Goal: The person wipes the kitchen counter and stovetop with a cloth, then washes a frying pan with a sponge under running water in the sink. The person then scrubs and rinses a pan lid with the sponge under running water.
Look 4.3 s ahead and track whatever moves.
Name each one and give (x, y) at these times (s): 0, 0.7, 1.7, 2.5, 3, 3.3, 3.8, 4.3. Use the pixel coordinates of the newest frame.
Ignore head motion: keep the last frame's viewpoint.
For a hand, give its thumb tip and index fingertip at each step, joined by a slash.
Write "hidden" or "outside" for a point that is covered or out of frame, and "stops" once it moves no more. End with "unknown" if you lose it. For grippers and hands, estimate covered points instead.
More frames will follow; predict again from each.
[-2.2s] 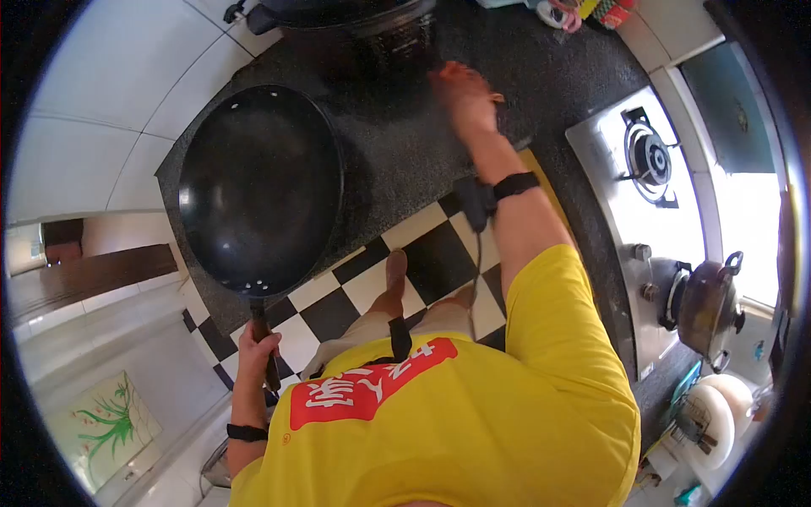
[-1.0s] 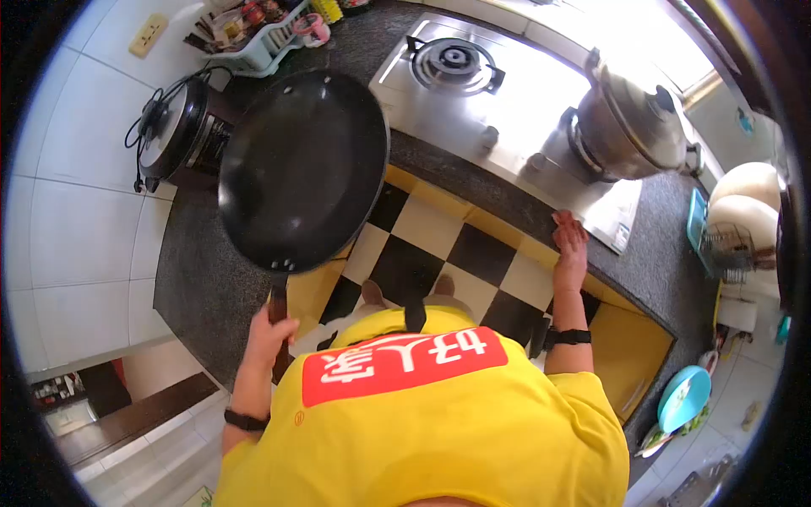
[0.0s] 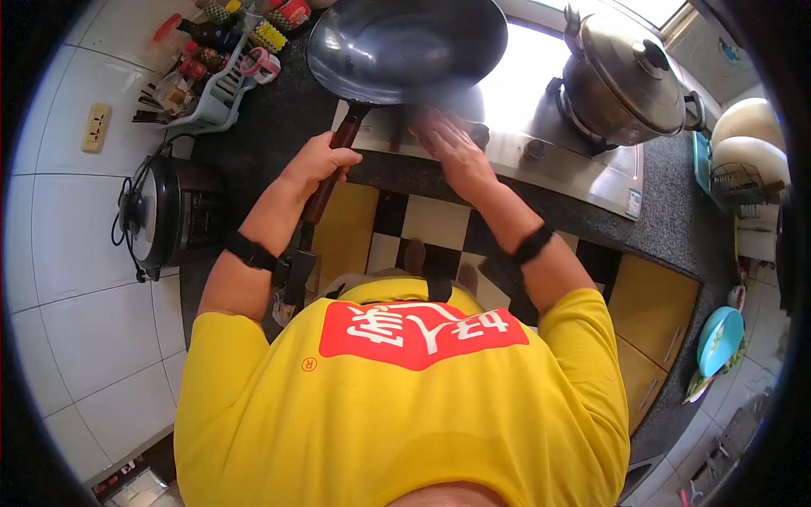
black wok with wooden handle: (405, 48) (412, 47) (418, 37) (408, 42) stops
orange-red cloth: (428, 123) (468, 167) (528, 113) (639, 205) (499, 177) (339, 225) (251, 294) (251, 294)
left hand: (360, 156)/(352, 152) (359, 142)/(356, 135) (342, 179)/(342, 172) (249, 267)/(252, 259) (275, 334)/(279, 327) (256, 388)/(261, 379) (247, 381)/(249, 373) (378, 356)/(378, 341)
right hand: (445, 152)/(433, 128) (482, 184)/(474, 170) (545, 117)/(538, 114) (640, 221)/(643, 212) (507, 212)/(499, 206) (330, 250)/(317, 244) (270, 334)/(259, 324) (539, 424)/(540, 415)

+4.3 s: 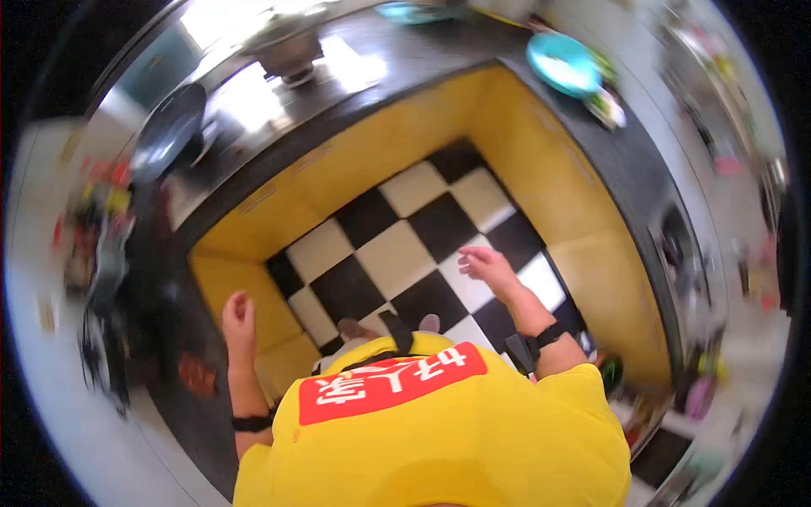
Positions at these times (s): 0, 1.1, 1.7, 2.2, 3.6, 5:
black and red frying pan: hidden (692, 252) (702, 261) (684, 255) (733, 331) (733, 331)
tan loofah sponge: hidden (720, 344) (720, 344) (721, 346) (729, 348) (706, 371)
left hand: (250, 303)/(243, 293) (664, 232)/(654, 240) (672, 255)/(668, 252) (656, 254)/(650, 239) (725, 335)/(724, 327) (714, 344)/(715, 345)
right hand: (468, 257)/(461, 251) (640, 373)/(638, 368) (704, 361)/(703, 359) (716, 348)/(721, 344) (725, 353)/(727, 351) (707, 376)/(704, 377)

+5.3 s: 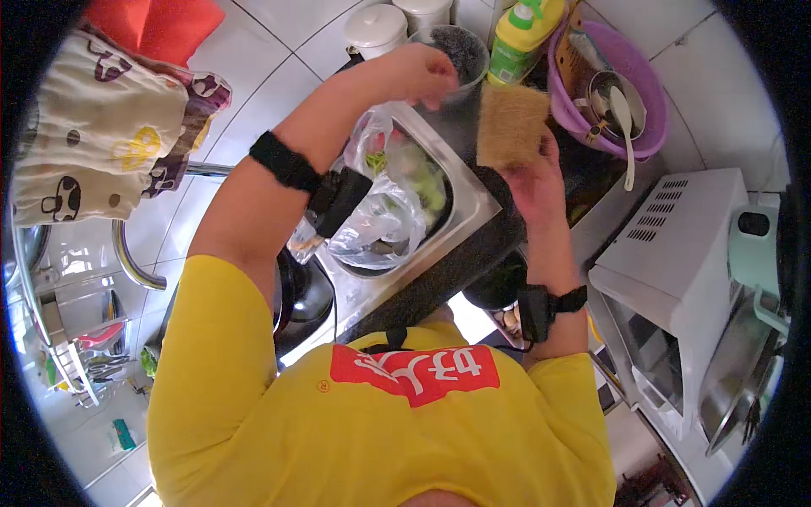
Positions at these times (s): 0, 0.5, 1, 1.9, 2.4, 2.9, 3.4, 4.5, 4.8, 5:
black and red frying pan: (299, 292) (299, 292) (299, 292) (299, 292) (299, 292) (299, 292) (299, 292) (299, 292) (299, 292) (233, 329)
tan loofah sponge: (511, 127) (422, 143) (513, 163) (460, 145) (530, 182) (546, 68) (551, 53) (393, 217) (229, 337) (207, 309)
left hand: (456, 86)/(450, 88) (382, 159)/(378, 156) (423, 126)/(424, 111) (422, 129)/(418, 121) (417, 83)/(415, 73) (498, 7)/outside (493, 9)/outside (229, 309)/(235, 289) (253, 392)/(246, 393) (268, 386)/(269, 381)
right hand: (524, 150)/(532, 121) (455, 137)/(442, 119) (536, 155)/(514, 136) (459, 151)/(474, 124) (524, 170)/(519, 151) (542, 61)/(552, 51) (549, 48)/(564, 43) (494, 142)/(481, 97) (260, 284)/(263, 249) (220, 267)/(224, 243)

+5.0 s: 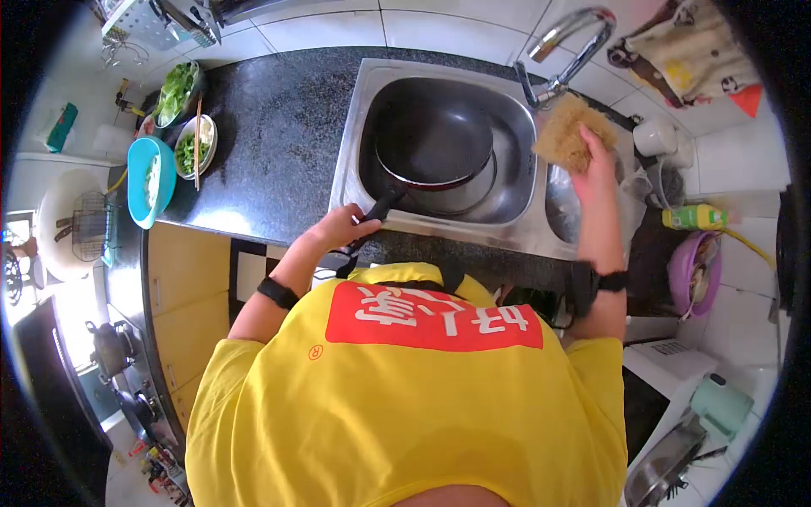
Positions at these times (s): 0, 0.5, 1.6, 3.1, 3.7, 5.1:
black and red frying pan: (433, 143) (435, 138) (473, 140) (459, 131) (431, 108) (439, 117)
tan loofah sponge: (574, 133) (521, 82) (607, 162) (602, 174) (555, 135) (443, 151)
left hand: (378, 226)/(358, 220) (394, 211)/(399, 216) (377, 249)/(385, 236) (380, 252)/(382, 234) (359, 234)/(346, 221) (389, 243)/(381, 231)
right hand: (583, 127)/(583, 117) (526, 65)/(524, 63) (626, 165)/(622, 152) (619, 175)/(613, 162) (559, 132)/(559, 118) (452, 162)/(453, 140)

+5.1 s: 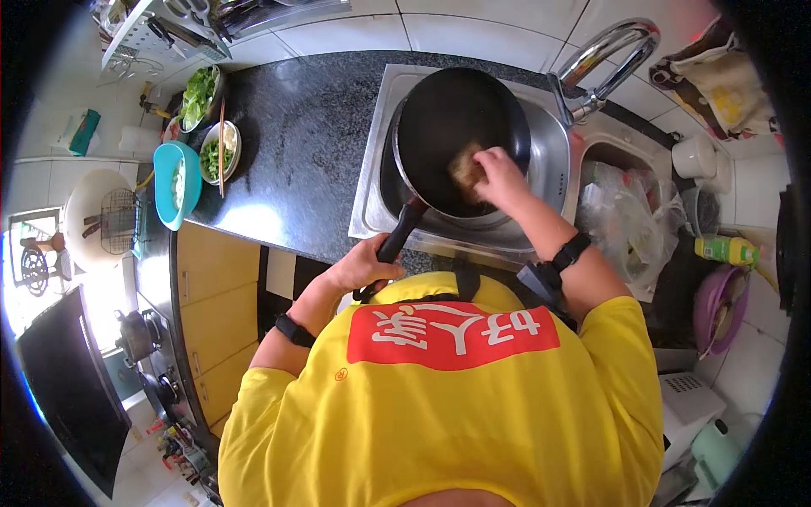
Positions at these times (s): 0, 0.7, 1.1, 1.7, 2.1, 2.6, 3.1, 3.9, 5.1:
black and red frying pan: (461, 139) (489, 153) (474, 139) (487, 158) (484, 145) (490, 150) (478, 141) (475, 155) (469, 148)
tan loofah sponge: (468, 171) (437, 128) (462, 180) (496, 116) (431, 169) (453, 130) (482, 199) (441, 192) (524, 147)
right hand: (477, 182)/(478, 159) (454, 136)/(440, 126) (473, 192)/(463, 179) (499, 120)/(504, 108) (443, 173)/(434, 153) (453, 173)/(459, 171) (484, 196)/(483, 187) (455, 191)/(446, 182) (509, 170)/(511, 167)

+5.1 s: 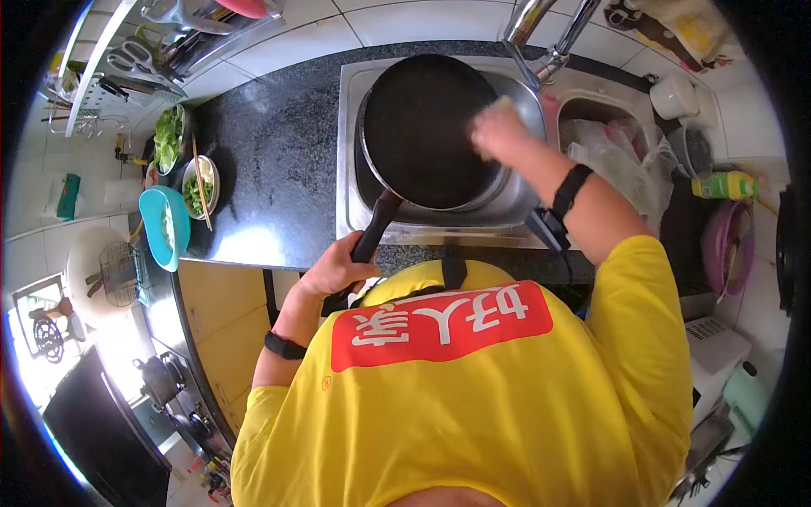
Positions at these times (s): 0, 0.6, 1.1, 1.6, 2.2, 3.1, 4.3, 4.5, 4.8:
black and red frying pan: (433, 132) (426, 135) (443, 157) (455, 160) (432, 128) (410, 137) (448, 149) (439, 139) (409, 128)
tan loofah sponge: (494, 119) (533, 85) (535, 106) (602, 151) (587, 169) (488, 125) (519, 115) (540, 111) (537, 130)
right hand: (483, 145)/(485, 142) (542, 63)/(532, 40) (545, 88)/(531, 68) (627, 145)/(622, 117) (606, 171)/(604, 150) (499, 112)/(491, 100) (529, 106)/(525, 92) (555, 105)/(552, 87) (550, 126)/(550, 111)

